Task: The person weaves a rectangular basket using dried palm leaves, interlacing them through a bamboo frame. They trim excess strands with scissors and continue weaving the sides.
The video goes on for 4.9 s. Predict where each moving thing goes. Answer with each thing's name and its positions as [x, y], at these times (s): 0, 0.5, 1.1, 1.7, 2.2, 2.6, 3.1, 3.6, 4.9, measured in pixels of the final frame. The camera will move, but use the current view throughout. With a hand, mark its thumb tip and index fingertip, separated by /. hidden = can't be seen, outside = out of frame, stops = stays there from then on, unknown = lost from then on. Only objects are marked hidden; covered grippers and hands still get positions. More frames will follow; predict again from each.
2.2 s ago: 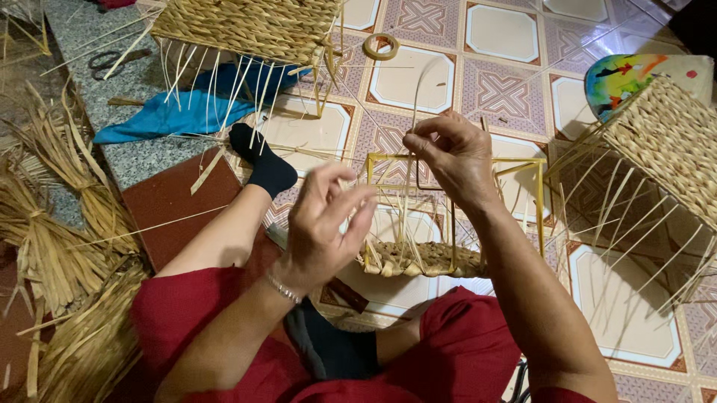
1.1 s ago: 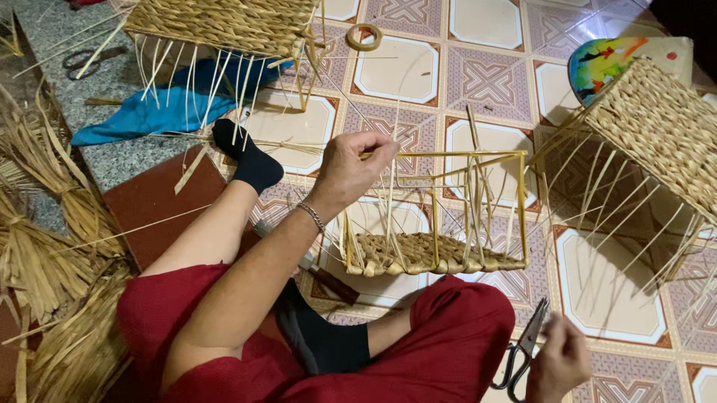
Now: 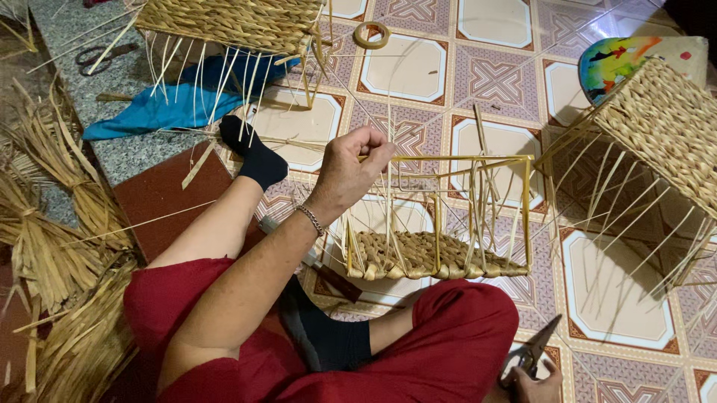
partly woven basket with open yellow frame: [437, 222] [434, 221] [435, 219] [434, 218] [438, 221] [440, 220] [438, 221] [435, 219] [430, 175]
large black-handled scissors: [529, 354] [632, 329] [460, 210] [484, 202] [482, 208] [477, 211] [455, 199] [440, 199] [527, 366]
left hand: [390, 147]/[388, 153] [389, 147]/[388, 153] [388, 146]/[392, 152] [390, 144]/[391, 151] [385, 144]/[388, 146] [387, 140]/[386, 143] [390, 144]/[391, 150] [390, 143]/[391, 148] [379, 91]/[374, 93]
right hand: [515, 360]/[540, 362] [609, 348]/[617, 333] [478, 242]/[501, 195] [497, 229]/[510, 190] [495, 244]/[505, 196] [484, 231]/[486, 196] [458, 224]/[471, 183] [437, 219]/[448, 184] [526, 363]/[542, 366]

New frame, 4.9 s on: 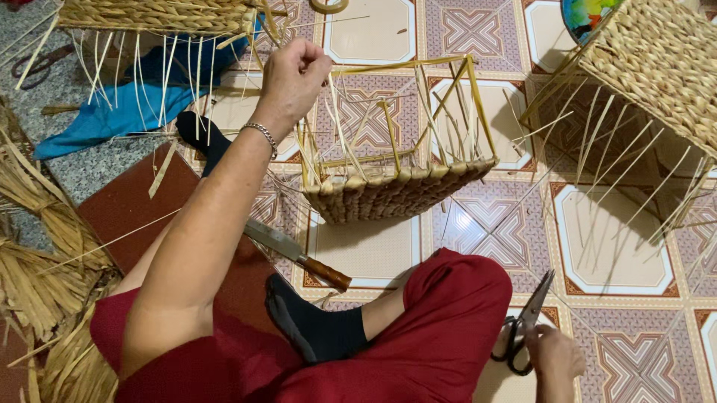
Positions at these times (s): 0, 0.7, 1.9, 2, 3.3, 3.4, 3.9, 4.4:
partly woven basket with open yellow frame: [398, 146] [395, 135] [396, 138] [392, 138] [406, 134] [405, 134] [404, 126] [405, 127]
large black-handled scissors: [524, 325] [520, 305] stops
left hand: [327, 61]/[323, 64] [362, 171]/[356, 149] [367, 160]/[368, 148] [365, 162]/[367, 152] [328, 174]/[329, 161] [328, 170]/[330, 159] [324, 164]/[324, 149] [318, 164]/[322, 162]
right hand: [524, 321]/[541, 321] [451, 187]/[456, 177] [439, 190]/[452, 176] [439, 190]/[450, 178] [446, 190]/[449, 184] stops

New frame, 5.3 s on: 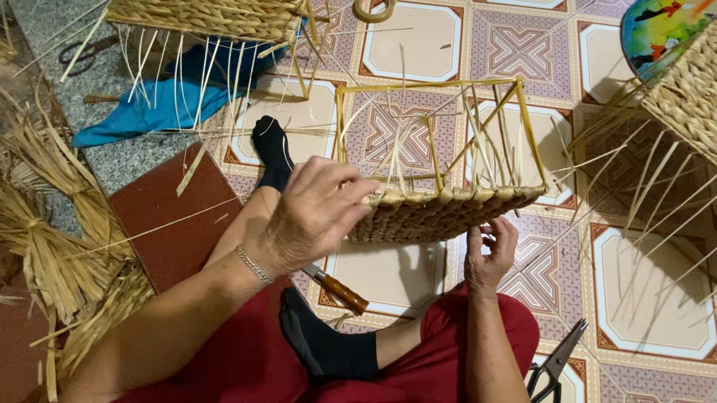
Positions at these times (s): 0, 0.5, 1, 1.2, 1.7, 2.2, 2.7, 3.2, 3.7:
partly woven basket with open yellow frame: [439, 166] [437, 162] [437, 159] [429, 165] [435, 159] [458, 168] [488, 142] [424, 142] [446, 161]
left hand: [371, 212]/[376, 188] [403, 207]/[409, 193] [412, 210]/[420, 187] [414, 210]/[420, 192] [366, 184]/[361, 176] [360, 215]/[351, 215] [456, 164]/[468, 138] [477, 205]/[492, 194] [457, 211]/[469, 199]
right hand: [475, 226]/[489, 218] [474, 225]/[486, 219] [520, 207]/[535, 194] [521, 201]/[530, 189] [511, 212]/[542, 201] [510, 221]/[517, 208] [506, 219]/[518, 203] [469, 196]/[443, 183] [480, 241]/[476, 238]

